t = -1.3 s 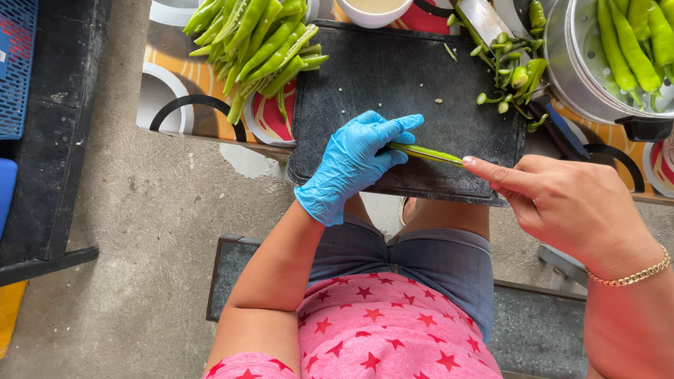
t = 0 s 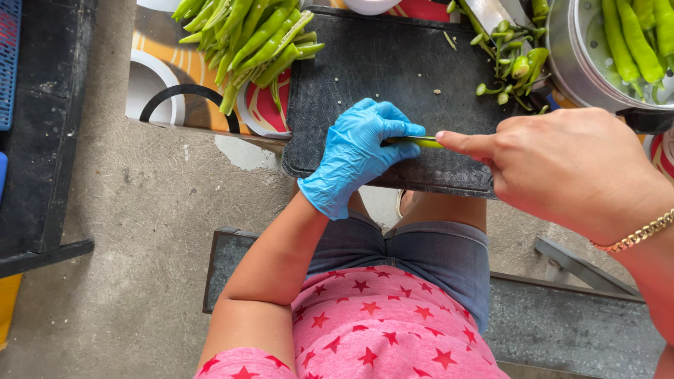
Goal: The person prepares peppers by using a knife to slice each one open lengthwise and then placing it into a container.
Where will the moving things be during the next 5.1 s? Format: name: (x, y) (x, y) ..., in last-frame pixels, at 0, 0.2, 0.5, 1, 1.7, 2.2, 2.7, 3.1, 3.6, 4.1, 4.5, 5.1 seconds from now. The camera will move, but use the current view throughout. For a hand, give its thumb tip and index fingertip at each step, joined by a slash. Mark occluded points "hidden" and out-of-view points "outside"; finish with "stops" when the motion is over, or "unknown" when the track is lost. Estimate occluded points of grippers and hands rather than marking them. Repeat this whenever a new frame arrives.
small kitchen knife: (442, 140) (443, 140) (458, 145) (473, 153) (488, 167) (496, 183) (516, 204) (494, 170) (482, 160) (471, 146) (481, 146) (511, 100)
long green pepper: (411, 141) (412, 141) (419, 143) (420, 146) (417, 150) (416, 149) (424, 121) (427, 130) (426, 127) (423, 125) (423, 114) (340, 37)
left hand: (412, 153)/(419, 130) (413, 152)/(418, 130) (409, 152)/(416, 131) (413, 156)/(421, 138) (427, 162)/(434, 145) (427, 162)/(435, 144) (394, 157)/(420, 154) (449, 135)/(459, 106) (442, 119)/(449, 105) (442, 116)/(445, 107) (434, 124)/(434, 93) (357, 44)/(353, 21)
right hand: (510, 172)/(449, 137) (515, 175)/(451, 137) (534, 181)/(469, 142) (549, 187)/(483, 148) (547, 201)/(499, 167) (547, 224)/(512, 182) (526, 232)/(528, 197) (496, 202)/(500, 167) (484, 195)/(486, 159) (473, 185)/(472, 147) (484, 184)/(484, 148) (515, 134)/(516, 105)

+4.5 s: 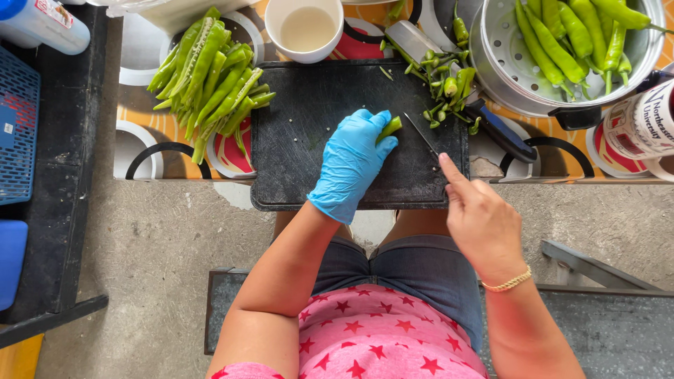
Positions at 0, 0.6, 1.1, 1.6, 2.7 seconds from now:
small kitchen knife: (437, 156) (456, 112) (452, 113) hidden (452, 117)
long green pepper: (381, 135) (287, 82) (210, 24) hidden hidden
long green pepper: hidden hidden hidden (577, 78) (392, 152)
left hand: (393, 143)/(388, 116) (303, 86)/(296, 69) (243, 8)/outside (562, 71)/(583, 67) (365, 163)/(368, 135)
right hand: (448, 191)/(440, 158) (467, 141)/(462, 115) (464, 143)/(459, 115) (465, 151)/(460, 137) (466, 146)/(462, 118)

